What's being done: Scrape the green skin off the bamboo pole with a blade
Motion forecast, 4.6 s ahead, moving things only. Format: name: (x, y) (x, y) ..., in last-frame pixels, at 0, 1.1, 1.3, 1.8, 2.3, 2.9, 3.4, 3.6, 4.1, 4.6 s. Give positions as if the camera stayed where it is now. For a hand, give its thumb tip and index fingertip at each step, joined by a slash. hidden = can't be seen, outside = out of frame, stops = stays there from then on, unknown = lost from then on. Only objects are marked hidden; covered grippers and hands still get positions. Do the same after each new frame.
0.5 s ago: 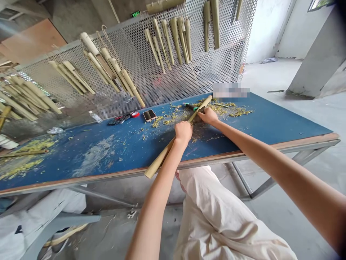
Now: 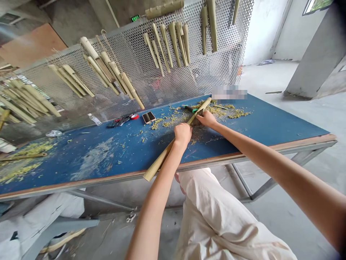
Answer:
dark scraping blade: (201, 113) (201, 112) (204, 108) (203, 108) (202, 111) (201, 111) (202, 113) (204, 109) (204, 105) (206, 106)

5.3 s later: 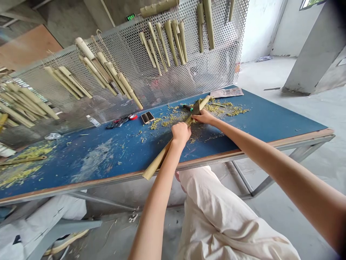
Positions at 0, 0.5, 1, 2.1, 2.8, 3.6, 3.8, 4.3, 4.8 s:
dark scraping blade: (196, 108) (195, 108) (198, 107) (202, 103) (204, 108) (205, 110) stops
right hand: (192, 116)/(196, 120) (191, 118)/(197, 120) (193, 117)/(196, 121) (199, 106)/(198, 111) (201, 110)/(202, 114) (201, 112)/(203, 115) stops

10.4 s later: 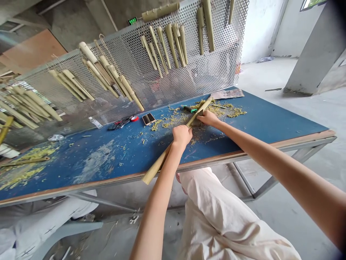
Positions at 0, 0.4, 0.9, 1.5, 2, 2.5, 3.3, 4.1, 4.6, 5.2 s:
dark scraping blade: (201, 114) (201, 112) (200, 115) (200, 115) (202, 112) (207, 96) (202, 109) (205, 110) stops
right hand: (198, 115)/(201, 120) (199, 115)/(202, 120) (199, 115)/(203, 119) (198, 116)/(202, 120) (198, 115)/(201, 118) (208, 98)/(207, 100) (201, 111)/(204, 110) stops

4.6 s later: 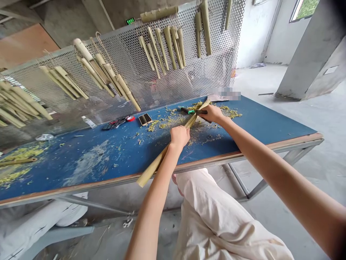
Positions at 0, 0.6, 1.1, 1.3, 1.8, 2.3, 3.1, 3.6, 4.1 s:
dark scraping blade: (203, 113) (202, 112) (203, 111) (207, 106) (205, 110) (205, 112) (202, 116) stops

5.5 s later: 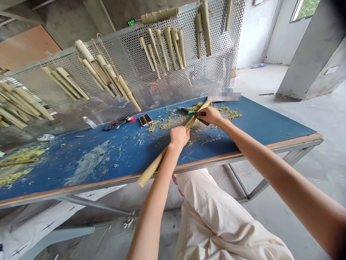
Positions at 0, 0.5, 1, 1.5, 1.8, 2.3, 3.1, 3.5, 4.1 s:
dark scraping blade: (201, 116) (200, 118) (198, 119) (198, 120) (197, 119) (194, 123) (193, 123) stops
right hand: (198, 116)/(200, 116) (197, 118)/(199, 118) (195, 119)/(198, 119) (195, 120)/(197, 118) (195, 120)/(196, 119) (191, 123)/(194, 123) (190, 125)/(193, 125) stops

